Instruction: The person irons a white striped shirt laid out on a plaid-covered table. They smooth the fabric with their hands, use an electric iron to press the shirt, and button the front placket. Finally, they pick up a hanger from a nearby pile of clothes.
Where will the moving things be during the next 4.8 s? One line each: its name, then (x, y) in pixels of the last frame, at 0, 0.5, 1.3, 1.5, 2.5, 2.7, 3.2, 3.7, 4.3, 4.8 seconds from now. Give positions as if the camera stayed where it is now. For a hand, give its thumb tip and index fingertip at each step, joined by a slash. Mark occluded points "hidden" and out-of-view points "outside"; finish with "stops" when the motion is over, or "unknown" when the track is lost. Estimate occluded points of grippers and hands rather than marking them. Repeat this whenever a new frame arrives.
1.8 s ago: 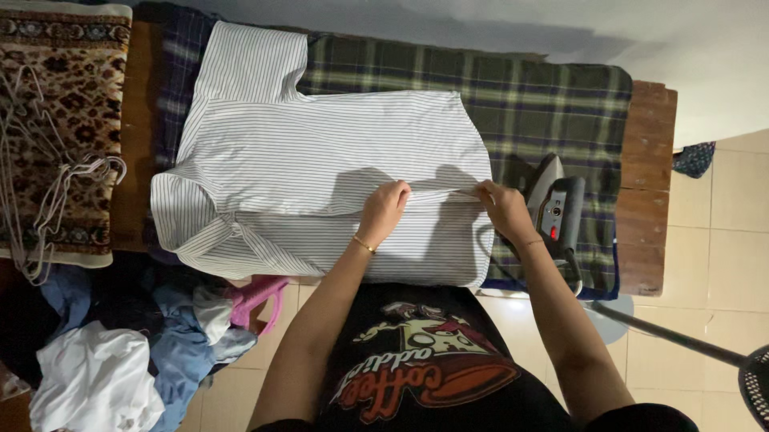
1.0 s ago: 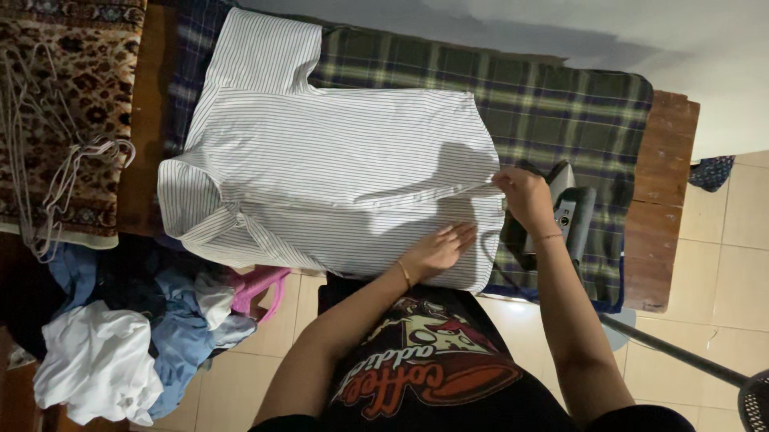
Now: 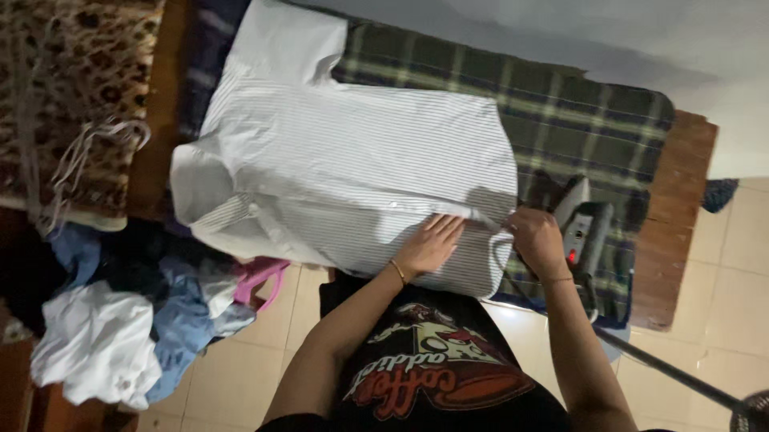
white striped shirt: (346, 174) (348, 183) (334, 167) (337, 165) (324, 157) (332, 154) (331, 154) (340, 162) (347, 179) (359, 179)
left hand: (457, 247)/(461, 223) (320, 199)/(324, 181) (364, 200)/(367, 192) (354, 202)/(365, 188) (305, 170)/(310, 153) (300, 146)/(278, 113) (258, 132)/(229, 119) (167, 111)/(172, 112) (197, 112)/(189, 109) (262, 134)/(229, 112)
right hand: (514, 227)/(506, 225) (461, 226)/(460, 192) (372, 196)/(371, 168) (405, 208)/(394, 181) (460, 193)/(455, 169) (380, 147)/(381, 123) (354, 120)/(365, 95) (207, 139)/(179, 110) (458, 127)/(472, 105) (417, 111)/(430, 85)

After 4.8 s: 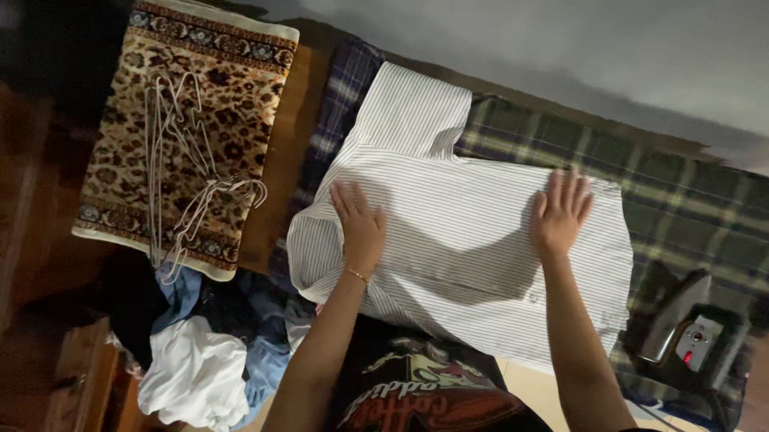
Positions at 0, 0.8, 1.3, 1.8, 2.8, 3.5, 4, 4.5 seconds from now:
white striped shirt: (454, 242) (436, 238) stops
grey electric iron: (688, 330) (681, 321) (665, 318) (592, 261) (583, 266) (599, 249) (604, 250) (606, 242)
left hand: (383, 207)/(353, 182) (474, 280)/(493, 261) (485, 306)/(501, 290) (498, 321)/(509, 307) (473, 276)/(469, 250) (471, 273)/(467, 248) stops
right hand: (541, 194)/(559, 169) (669, 304)/(705, 296) (652, 300)/(669, 292) (576, 246)/(589, 235) (573, 256)/(581, 249) (586, 232)/(610, 233) (595, 234)/(620, 236) (598, 226)/(624, 219)

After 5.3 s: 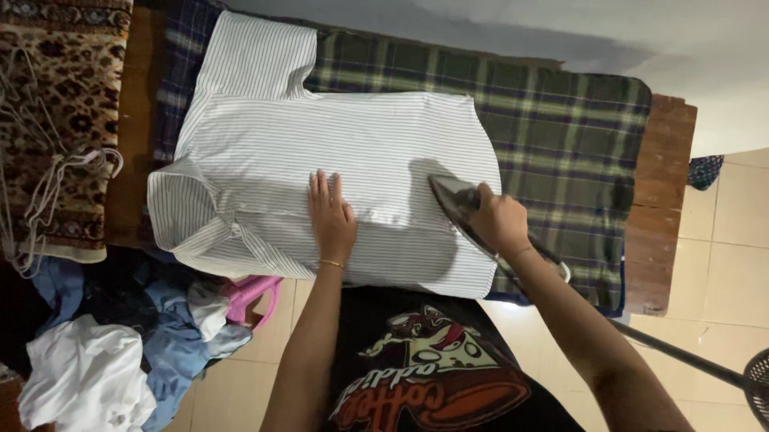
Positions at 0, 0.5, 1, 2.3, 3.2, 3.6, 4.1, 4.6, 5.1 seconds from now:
grey electric iron: (469, 212) (469, 206) (466, 156) (465, 160) (455, 173) (424, 175) (422, 173) (419, 172) (416, 159)
left hand: (342, 201)/(334, 175) (341, 201)/(333, 175) (345, 212)/(345, 186) (342, 208)/(340, 183) (342, 209)/(334, 186) (342, 211)/(334, 186) (343, 211)/(333, 186) (339, 209)/(329, 184) (331, 198)/(323, 176)
right hand: (469, 206)/(483, 194) (458, 192)/(486, 182) (446, 160)/(464, 146) (452, 175)/(461, 175) (442, 159)/(450, 170) (400, 188)/(408, 185) (399, 191)/(409, 189) (399, 188)/(407, 182) (395, 153)/(410, 154)

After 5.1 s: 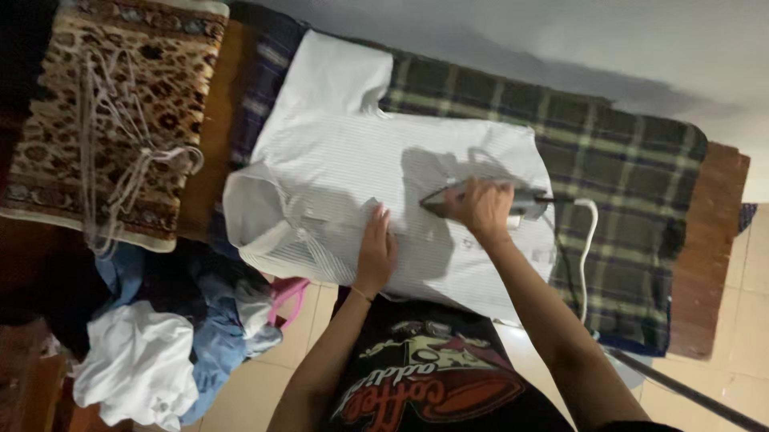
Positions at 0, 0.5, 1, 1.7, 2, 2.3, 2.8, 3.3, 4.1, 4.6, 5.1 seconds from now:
white striped shirt: (388, 202) (388, 202) (388, 202) (388, 202) (388, 202) (388, 202) (388, 202) (388, 202) (364, 197) (376, 190) (381, 190)
grey electric iron: (477, 202) (457, 188) (479, 146) (489, 145) (453, 186) (435, 178) (429, 149) (398, 201) (309, 181) (301, 130) (300, 161)
left hand: (391, 231)/(387, 210) (352, 190)/(346, 163) (352, 185)/(346, 159) (354, 186)/(348, 161) (368, 158)/(377, 135) (392, 120)/(388, 122) (360, 141)/(367, 120) (280, 170)/(270, 149) (235, 172)/(215, 164) (243, 181)/(236, 181) (252, 185)/(245, 183)
right hand: (457, 194)/(472, 197) (435, 194)/(456, 177) (458, 138)/(482, 127) (474, 134)/(494, 128) (437, 192)/(451, 176) (426, 169)/(428, 165) (417, 136)/(429, 129) (379, 211)/(392, 193) (285, 182)/(301, 174) (284, 126)/(300, 121) (284, 161)/(302, 153)

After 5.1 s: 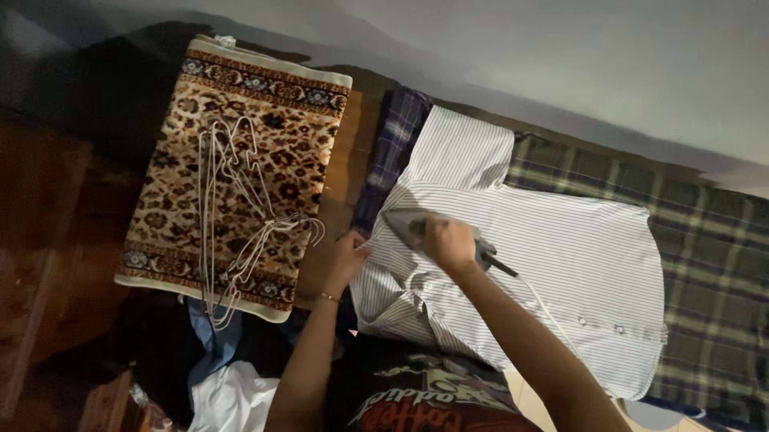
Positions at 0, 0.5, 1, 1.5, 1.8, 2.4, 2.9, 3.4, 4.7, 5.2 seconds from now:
white striped shirt: (499, 266) (495, 264) (495, 270) (512, 277) (532, 290) (524, 285) (532, 288) (533, 286) (537, 288) (538, 291)
grey electric iron: (435, 235) (434, 245) (441, 207) (496, 252) (509, 263) (515, 272) (524, 269) (525, 281) (521, 267) (479, 270)
left hand: (371, 249)/(363, 245) (366, 242)/(357, 239) (359, 248)/(354, 246) (370, 251)/(364, 243) (420, 293)/(407, 278) (413, 283)/(406, 274) (431, 304)/(424, 280) (438, 305)/(429, 285) (438, 309)/(429, 289) (435, 314)/(429, 289)
right hand: (420, 234)/(437, 227) (423, 243)/(430, 236) (427, 203)/(441, 195) (482, 266)/(479, 252) (506, 272)/(495, 266) (510, 279)/(501, 276) (511, 279)/(510, 268) (524, 288)/(513, 283) (505, 265)/(512, 258) (468, 278)/(465, 265)

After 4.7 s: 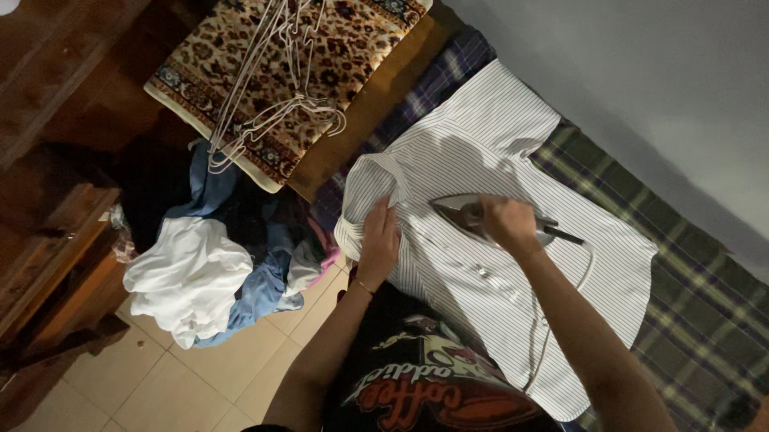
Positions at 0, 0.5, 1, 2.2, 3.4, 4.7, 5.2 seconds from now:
grey electric iron: (487, 220) (446, 208) (522, 244) (554, 257) stops
left hand: (394, 230)/(392, 207) (389, 230)/(391, 204) (428, 249)/(444, 229) (460, 255)/(465, 249) (456, 248)/(451, 248) (462, 252)/(455, 257) (466, 259)/(457, 257)
right hand: (473, 213)/(482, 209) (433, 211)/(435, 199) (502, 251)/(511, 235) (536, 250)/(555, 252) stops

